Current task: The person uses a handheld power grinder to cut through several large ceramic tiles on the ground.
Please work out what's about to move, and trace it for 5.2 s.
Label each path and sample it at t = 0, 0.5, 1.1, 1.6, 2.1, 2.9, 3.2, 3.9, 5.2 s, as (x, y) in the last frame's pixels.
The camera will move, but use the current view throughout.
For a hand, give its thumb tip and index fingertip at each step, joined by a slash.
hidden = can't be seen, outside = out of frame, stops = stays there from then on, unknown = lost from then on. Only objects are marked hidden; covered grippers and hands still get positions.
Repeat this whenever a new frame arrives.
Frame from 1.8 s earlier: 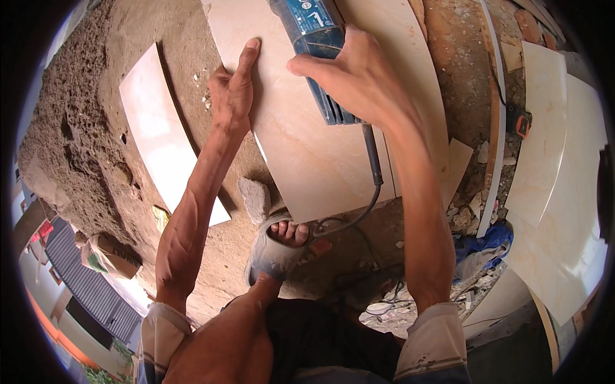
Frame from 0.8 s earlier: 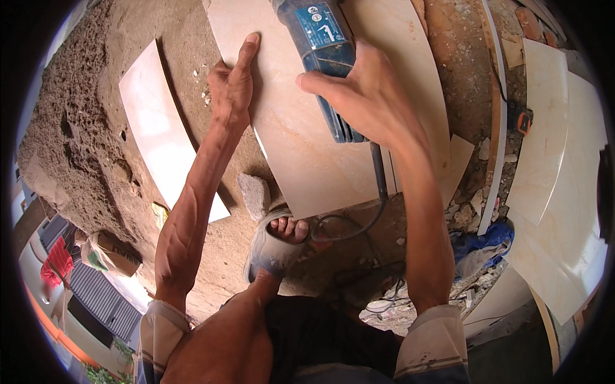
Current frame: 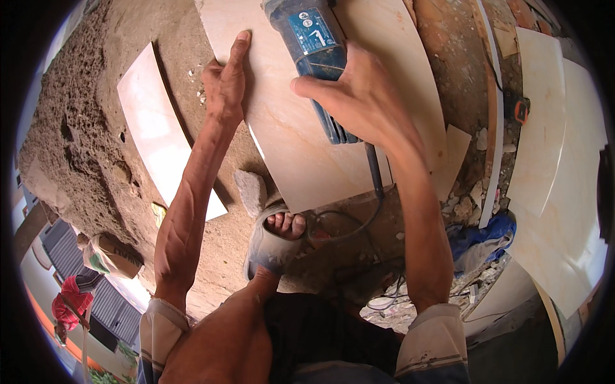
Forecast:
blue angle grinder: (318, 56) (324, 64) (330, 75) (332, 84) (335, 93) (344, 109) (342, 108) (346, 119) (352, 132)
left hand: (252, 36)/(243, 60) (252, 36)/(243, 62) (251, 36)/(244, 60) (252, 35)/(243, 59) (250, 37)/(241, 57) (249, 37)/(242, 55) (250, 36)/(243, 54) (247, 35)/(236, 54) (245, 33)/(234, 52)
right hand: (296, 89)/(329, 79) (311, 99)/(341, 89) (318, 109)/(344, 97) (322, 118)/(347, 103) (325, 130)/(348, 115) (332, 147)/(354, 127) (332, 145)/(352, 126) (337, 158)/(358, 133) (341, 175)/(364, 151)

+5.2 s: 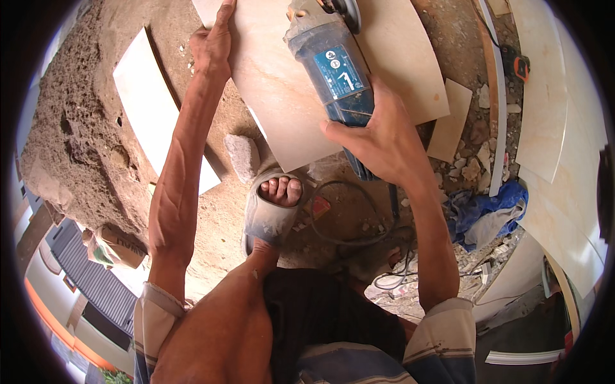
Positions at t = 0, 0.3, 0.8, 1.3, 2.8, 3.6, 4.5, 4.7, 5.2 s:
blue angle grinder: (339, 79) (344, 85) (346, 91) (349, 102) (357, 125) (364, 141) (367, 141) (366, 145) (367, 151)
left hand: (231, 5)/(222, 27) outside/(212, 28) outside/(213, 26) outside/(213, 24) outside/(220, 15) outside/(225, 9) outside/(206, 20) outside/(206, 23) outside/(208, 25)
right hand: (330, 122)/(355, 100) (336, 132)/(360, 103) (336, 137)/(360, 110) (344, 148)/(364, 115) (351, 169)/(370, 131) (353, 190)/(371, 151) (355, 190)/(374, 151) (355, 193)/(375, 154) (357, 201)/(375, 161)

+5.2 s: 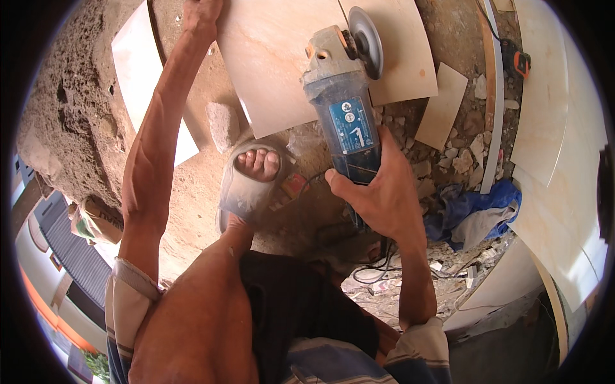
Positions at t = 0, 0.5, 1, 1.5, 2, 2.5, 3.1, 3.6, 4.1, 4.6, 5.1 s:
blue angle grinder: (348, 121) (347, 121) (346, 126) (349, 131) (351, 138) (352, 144) (351, 143) (355, 157) stops
right hand: (332, 173)/(357, 135) (332, 172)/(355, 138) (333, 179)/(356, 143) (334, 182)/(357, 146) (336, 188)/(363, 151) (338, 193)/(365, 157) (339, 194)/(360, 160) (342, 207)/(365, 173) (338, 202)/(364, 167) (341, 207)/(363, 171) (340, 211)/(365, 173)

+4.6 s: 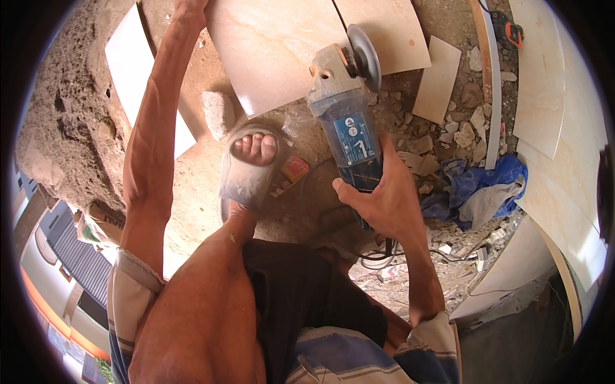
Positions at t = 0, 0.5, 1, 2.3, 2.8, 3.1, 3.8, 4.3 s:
blue angle grinder: (352, 134) (348, 128) (357, 90) outside outside outside outside outside
wide beige ceramic tile: (264, 13) (264, 15) (204, 31) stops
left hand: outside outside outside/(165, 20) outside outside unknown
right hand: (340, 183)/(361, 146) (337, 186)/(362, 146) (330, 167)/(366, 117) (218, 62)/(269, 14) outside outside outside outside

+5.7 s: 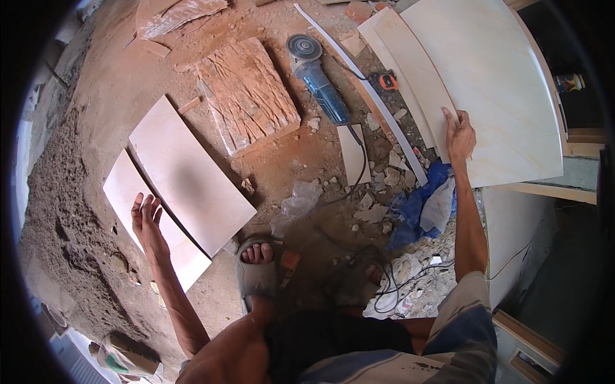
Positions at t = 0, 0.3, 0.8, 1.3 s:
narrow beige tile strip: (415, 75) (403, 80) (371, 86) (371, 86)
left hand: (144, 201)/(142, 195) (135, 225)/(126, 231) (136, 234)/(139, 246) (121, 243)/(136, 245)
right hand: (446, 108)/(455, 112) (435, 113)/(446, 113) (363, 124)/(369, 122) (231, 182)/(237, 176)

